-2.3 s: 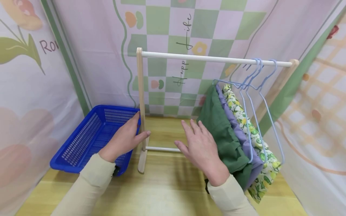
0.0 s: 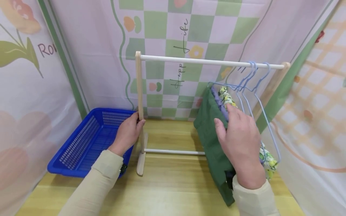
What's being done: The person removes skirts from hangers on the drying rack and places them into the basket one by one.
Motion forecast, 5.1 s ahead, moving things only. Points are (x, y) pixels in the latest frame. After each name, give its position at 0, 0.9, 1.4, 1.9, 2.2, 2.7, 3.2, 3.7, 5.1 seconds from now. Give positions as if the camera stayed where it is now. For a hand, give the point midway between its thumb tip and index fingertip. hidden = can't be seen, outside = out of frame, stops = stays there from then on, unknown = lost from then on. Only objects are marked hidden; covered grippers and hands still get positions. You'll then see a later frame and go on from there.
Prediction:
dark green skirt: (213, 139) (213, 139) (213, 143) (207, 137) (203, 134) (197, 133) (195, 133) (194, 134) (184, 137)
light blue wire hanger: (240, 101) (240, 101) (236, 100) (226, 99) (222, 98) (217, 97) (212, 97) (210, 97) (196, 97)
right hand: (229, 112) (244, 106) (246, 111) (236, 104) (231, 105) (224, 102) (219, 95) (217, 90) (202, 90)

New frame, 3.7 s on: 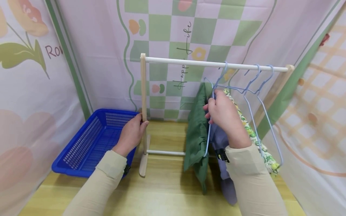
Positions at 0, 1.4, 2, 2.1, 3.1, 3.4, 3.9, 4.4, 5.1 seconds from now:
dark green skirt: (197, 135) (187, 138) (182, 137) (181, 137) (174, 138) (173, 138) (169, 138) (167, 139) (165, 139)
light blue wire hanger: (212, 99) (199, 99) (193, 98) (192, 98) (184, 98) (181, 98) (177, 98) (174, 98) (170, 97)
right hand: (220, 92) (205, 92) (199, 92) (198, 92) (189, 92) (187, 92) (183, 92) (179, 92) (175, 92)

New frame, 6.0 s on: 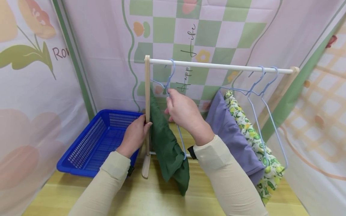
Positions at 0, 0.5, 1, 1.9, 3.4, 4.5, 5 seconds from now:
dark green skirt: (166, 142) (166, 143) (164, 143) (164, 143) (175, 146) (176, 147) (176, 149)
light blue wire hanger: (169, 98) (167, 98) (166, 97) (166, 97) (175, 93) (178, 94) (178, 96)
right hand: (174, 94) (172, 94) (172, 93) (169, 93) (177, 88) (180, 91) (180, 92)

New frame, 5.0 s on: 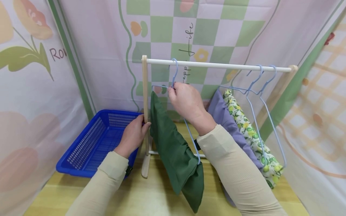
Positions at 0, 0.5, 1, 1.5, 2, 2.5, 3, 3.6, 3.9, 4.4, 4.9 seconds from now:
left hand: (156, 122) (154, 119) (165, 132) (166, 140) (168, 144) (166, 141) (163, 139) (161, 135) (159, 133) (157, 131) (153, 129)

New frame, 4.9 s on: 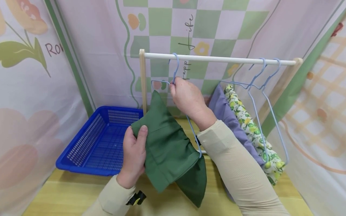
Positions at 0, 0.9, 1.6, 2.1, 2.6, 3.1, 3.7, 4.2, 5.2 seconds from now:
dark green skirt: (168, 147) (165, 145) (162, 142) (159, 141) (157, 140) (155, 139) (150, 139) (145, 140) (133, 144)
left hand: (152, 126) (141, 121) (134, 120) (130, 120) (126, 119) (122, 119) (116, 119) (108, 120) (87, 125)

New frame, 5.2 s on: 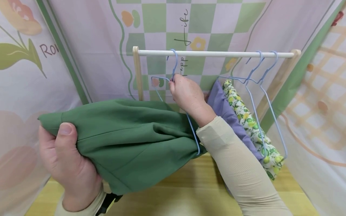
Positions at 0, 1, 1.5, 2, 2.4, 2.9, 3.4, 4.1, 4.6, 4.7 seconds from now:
dark green skirt: (127, 143) hidden hidden (103, 158) (106, 154) (110, 147) (113, 143) (113, 139) stops

